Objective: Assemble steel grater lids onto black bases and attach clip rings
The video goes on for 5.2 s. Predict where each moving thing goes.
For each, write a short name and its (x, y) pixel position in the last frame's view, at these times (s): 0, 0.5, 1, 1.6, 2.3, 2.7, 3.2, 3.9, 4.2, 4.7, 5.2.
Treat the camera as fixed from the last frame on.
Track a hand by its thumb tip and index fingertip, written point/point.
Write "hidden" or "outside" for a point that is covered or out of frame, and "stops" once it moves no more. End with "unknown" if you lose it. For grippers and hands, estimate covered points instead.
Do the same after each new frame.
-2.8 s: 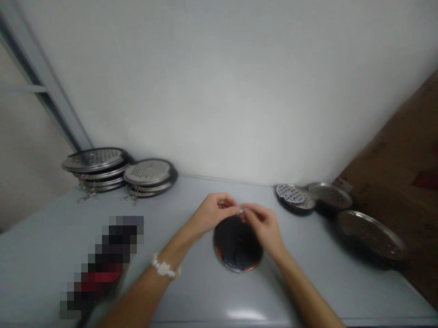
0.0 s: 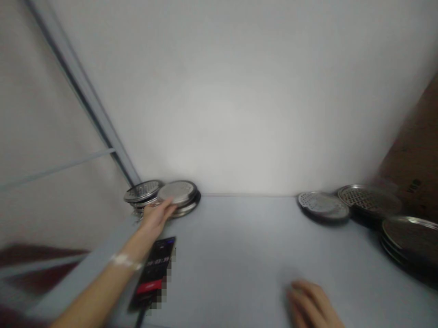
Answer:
black round base with red mark: (324, 213) (324, 213) (322, 207) (292, 270) (303, 234) (320, 232) stops
perforated steel grater lid: (324, 205) (324, 205) (321, 200) (263, 251) (250, 267) (248, 264) (267, 227) (272, 216) stops
flat perforated metal disc: (318, 202) (318, 202) (317, 198) (251, 253) (206, 265) (202, 262) (203, 253) (246, 267) (249, 269) (247, 272) (251, 276)
shallow round steel tray: hidden hidden hidden (264, 256) (249, 269) stops

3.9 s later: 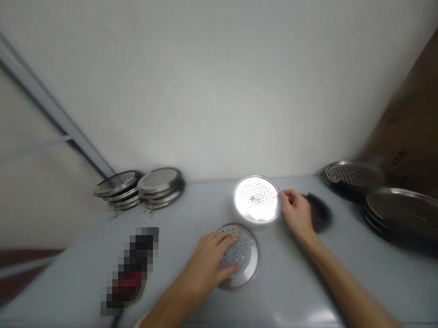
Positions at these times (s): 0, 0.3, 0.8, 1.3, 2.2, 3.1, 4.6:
perforated steel grater lid: (258, 200) (258, 201) (257, 202) (257, 202) (257, 203) (210, 191) (228, 254)
flat perforated metal disc: (231, 253) (234, 255) (233, 257) (236, 261) (234, 258) (228, 247) hidden
left hand: (234, 265)/(241, 240) (234, 272)/(242, 243) (223, 296)/(224, 253) (225, 297)/(228, 254) (226, 293)/(227, 256) (202, 196)/(200, 193) (216, 302)/(219, 245)
right hand: (281, 192)/(279, 198) (280, 193)/(279, 198) (280, 194)/(278, 199) (280, 194)/(278, 199) (281, 194)/(279, 199) (259, 203)/(258, 203) (241, 237)/(235, 229)

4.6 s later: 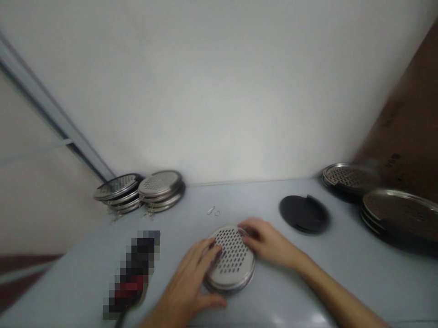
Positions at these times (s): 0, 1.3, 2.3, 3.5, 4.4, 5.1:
black round base with red mark: (303, 213) (303, 213) (303, 213) (245, 263) (258, 237) (252, 235)
shallow round steel tray: (229, 264) (203, 274) (205, 276) (207, 278) hidden hidden
left hand: (218, 305)/(221, 248) (225, 293)/(220, 254) (227, 296)/(221, 261) (228, 298)/(220, 263) (233, 232)/(248, 234) (215, 206)/(213, 205)
right hand: (243, 239)/(236, 231) (245, 264)/(239, 242) (244, 264)/(236, 243) (259, 253)/(256, 243) (250, 215)/(252, 208) (256, 202)/(254, 197)

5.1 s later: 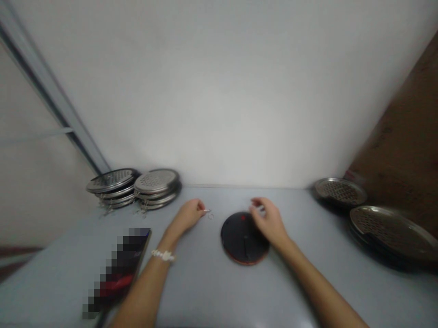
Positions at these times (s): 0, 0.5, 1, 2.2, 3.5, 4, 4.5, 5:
small metal clip ring: (208, 213) (238, 216) (239, 216) (238, 218) (241, 220) (246, 252) (246, 256) (254, 260)
left hand: (210, 209)/(208, 208) (237, 220)/(238, 218) (234, 217)/(237, 214) (241, 219)/(237, 219) (245, 219)/(251, 219) (245, 254)/(249, 260) (247, 256)/(248, 266) (250, 259)/(254, 266)
right hand: (251, 208)/(249, 203) (240, 223)/(235, 224) (242, 222)/(237, 224) (243, 219)/(242, 228) (242, 225)/(244, 205) (252, 255)/(247, 258) (258, 260)/(248, 261) (267, 264)/(252, 260)

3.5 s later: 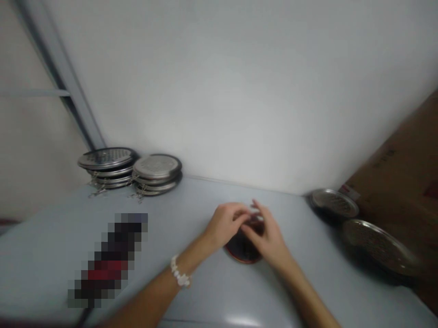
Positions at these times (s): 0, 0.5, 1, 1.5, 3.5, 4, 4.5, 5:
small metal clip ring: (249, 219) (249, 251) (248, 254) (255, 259) hidden hidden hidden (74, 165)
black round base: hidden hidden hidden hidden (373, 248) (384, 255) (281, 238) (236, 248)
perforated steel grater lid: (381, 245) (381, 245) (381, 245) (381, 245) (387, 242) (394, 245) (286, 232) (231, 236)
flat perforated metal disc: hidden hidden hidden hidden hidden hidden (271, 232) (216, 251)
shallow gold-tinted steel tray: hidden hidden hidden hidden hidden hidden (275, 235) (235, 256)
left hand: (250, 218)/(255, 218) (244, 253)/(248, 258) (247, 254)/(247, 264) (248, 257)/(251, 264) unknown
right hand: (245, 223)/(248, 204) (252, 254)/(247, 257) (257, 259)/(247, 259) (266, 264)/(251, 259) (352, 247)/(371, 243) (383, 257)/(394, 254) (291, 258)/(289, 241) (257, 271)/(245, 251)

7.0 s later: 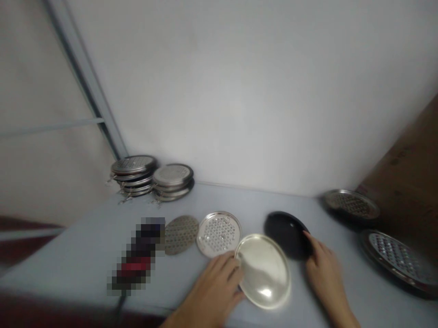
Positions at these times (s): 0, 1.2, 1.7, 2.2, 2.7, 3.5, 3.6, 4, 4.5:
perforated steel grater lid: (220, 235) (220, 235) (220, 235) (220, 235) (223, 224) (217, 225) (230, 241) (238, 261) (238, 264)
flat perforated metal disc: (181, 234) (250, 261) (262, 273) (266, 273) (264, 272) (264, 274) (263, 275) hidden hidden
shallow gold-tinted steel tray: (263, 271) (265, 273) (265, 273) (265, 273) (265, 273) (263, 275) (261, 275) (239, 271) (239, 272)
left hand: (242, 297)/(245, 280) (246, 286)/(255, 257) (263, 295)/(270, 275) (260, 279)/(271, 259) (220, 242)/(221, 245) (203, 226)/(203, 226) (213, 235)/(215, 233) (215, 250)/(223, 242) (228, 299)/(225, 251)
right hand: (311, 257)/(302, 232) (289, 213)/(283, 212) (286, 214)/(280, 214) (285, 215)/(279, 215) (284, 216)/(277, 216) (278, 297)/(288, 259) (269, 306)/(284, 260) (251, 299)/(258, 256) (252, 301)/(255, 263)

